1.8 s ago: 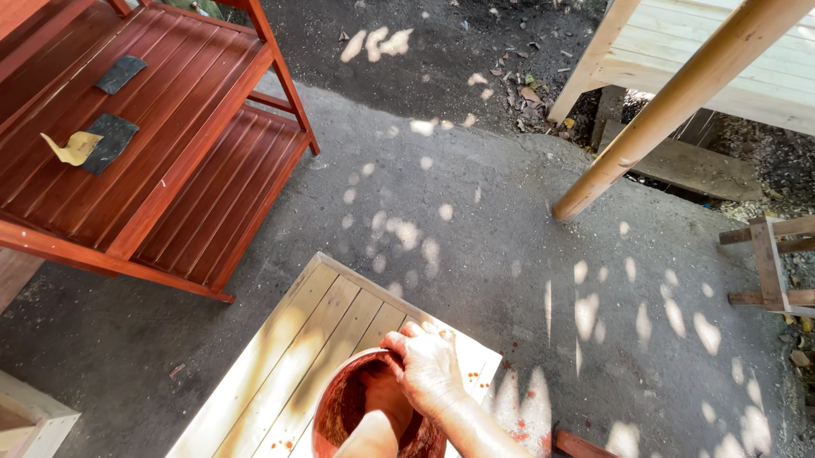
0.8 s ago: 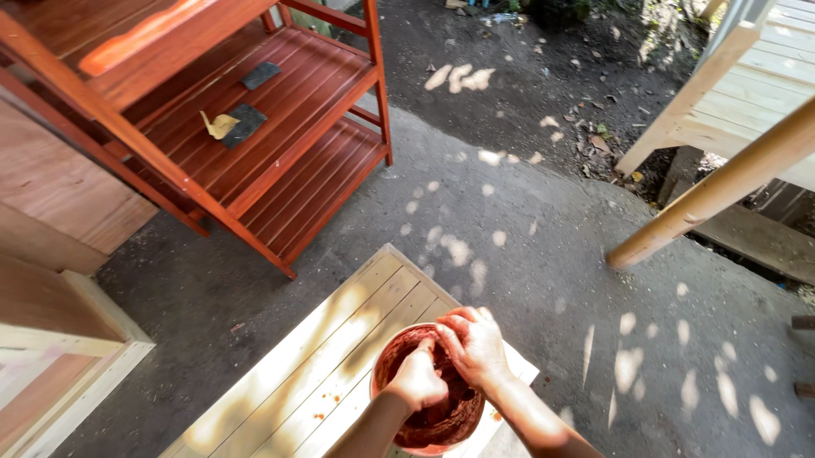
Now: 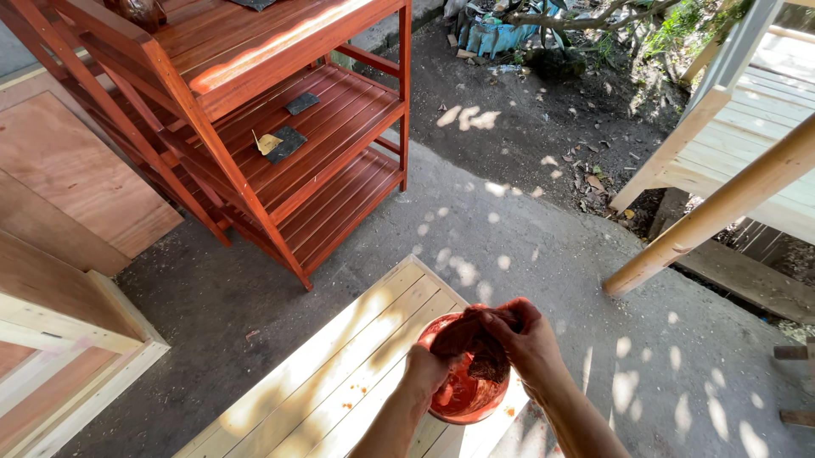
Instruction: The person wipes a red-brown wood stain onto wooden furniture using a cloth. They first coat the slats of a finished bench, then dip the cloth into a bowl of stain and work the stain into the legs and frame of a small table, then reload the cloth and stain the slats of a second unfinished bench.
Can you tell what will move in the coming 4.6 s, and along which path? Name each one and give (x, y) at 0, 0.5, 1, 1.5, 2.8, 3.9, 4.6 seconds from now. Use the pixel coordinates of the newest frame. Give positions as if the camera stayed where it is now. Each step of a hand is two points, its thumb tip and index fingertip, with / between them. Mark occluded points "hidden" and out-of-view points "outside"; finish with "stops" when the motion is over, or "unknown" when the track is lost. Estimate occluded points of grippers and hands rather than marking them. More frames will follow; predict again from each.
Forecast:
red-brown stained cloth: (474, 331) (466, 363) (473, 356) (477, 354) (463, 365) stops
left hand: (461, 358)/(459, 342) (458, 353)/(469, 336) (455, 315)/(453, 329) (465, 321)/(465, 316) (466, 338)/(477, 348) (450, 334)/(466, 337) (462, 340)/(483, 357)
right hand: (488, 316)/(492, 316) (486, 336)/(453, 346) (499, 340)/(476, 338) (509, 322)/(470, 330) (469, 342)/(473, 346) (468, 334)/(477, 328) (474, 342)/(473, 336)

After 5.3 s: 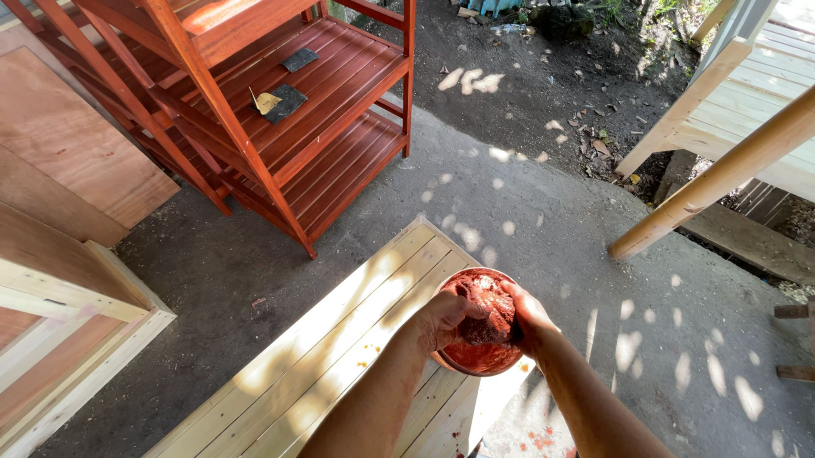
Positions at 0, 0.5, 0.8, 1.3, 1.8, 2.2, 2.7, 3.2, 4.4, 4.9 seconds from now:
red-brown stained cloth: (485, 316) (496, 308) (490, 310) (467, 254) (271, 316) outside outside outside outside outside
left hand: (490, 309)/(498, 300) (510, 308)/(489, 267) (491, 338)/(476, 284) (442, 319)/(427, 278) (296, 360)/(262, 346) outside outside outside outside outside
right hand: (505, 280)/(489, 289) (500, 293)/(477, 305) (498, 299)/(490, 303) (472, 281)/(459, 229) (251, 344)/(253, 305) outside outside outside outside outside

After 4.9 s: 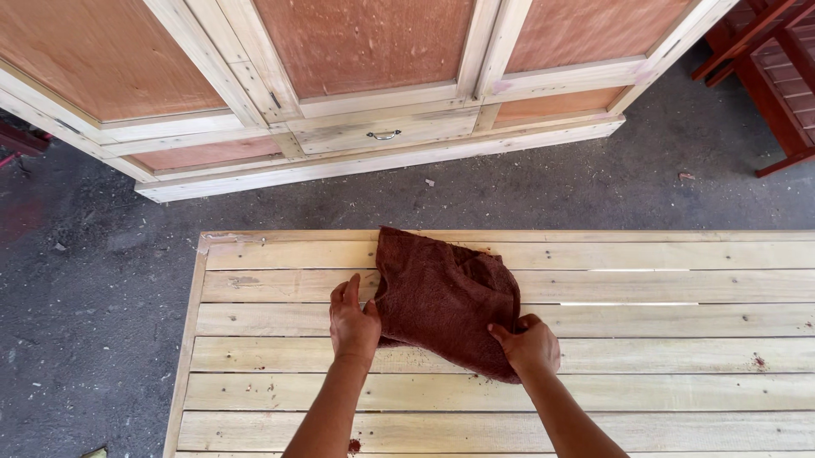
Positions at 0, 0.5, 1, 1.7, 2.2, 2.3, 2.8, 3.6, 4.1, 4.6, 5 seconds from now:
red-brown stained cloth: (444, 303) (409, 286) (399, 285) (415, 268) (258, 279) (323, 285) (302, 301) (421, 264) (324, 264) (331, 253) (392, 258)
left hand: (370, 301)/(358, 272) (355, 278)/(353, 253) (441, 296)/(407, 259) (439, 291)/(428, 256) (299, 270)/(273, 248) (360, 279)/(344, 255) (283, 283)/(250, 252) (418, 291)/(441, 259) (331, 255)/(319, 221) (330, 262)/(334, 228) (418, 262)/(418, 239)
right hand: (490, 332)/(518, 328) (424, 300)/(428, 285) (524, 307)/(531, 278) (519, 300)/(539, 275) (510, 296)/(539, 275) (507, 296)/(538, 274) (507, 300)/(537, 277) (508, 301)/(537, 278) (509, 297)/(538, 274) (506, 298)/(535, 274) (500, 297)/(529, 276)

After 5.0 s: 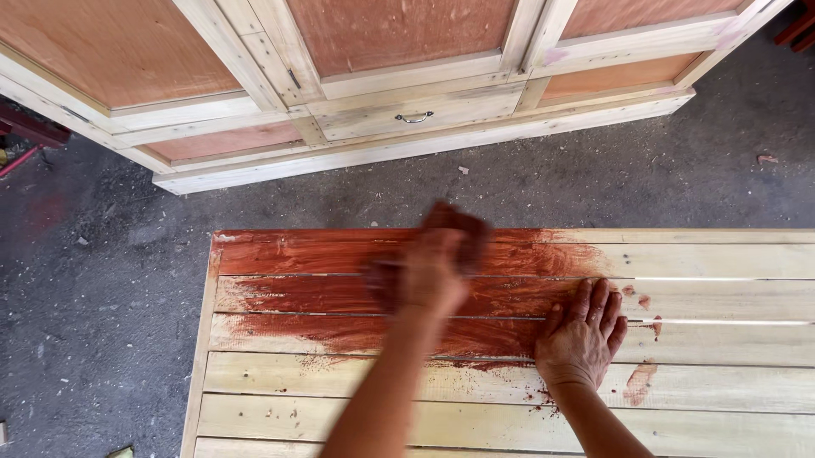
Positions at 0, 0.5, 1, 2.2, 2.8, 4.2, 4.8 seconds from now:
red-brown stained cloth: (433, 257) (366, 267) (337, 290) (263, 282) (267, 261) (320, 282) (752, 290)
left hand: (462, 262)/(463, 236) (369, 281)/(388, 240) (362, 306)/(355, 251) (270, 293)/(260, 252) (291, 267)/(272, 231) (339, 283)/(313, 248) (779, 321)/(796, 279)
right hand: (558, 303)/(593, 278) (573, 305)/(605, 278) (576, 304)/(609, 276) (404, 313)/(425, 276) (409, 315)/(431, 278) (570, 294)/(571, 269) outside

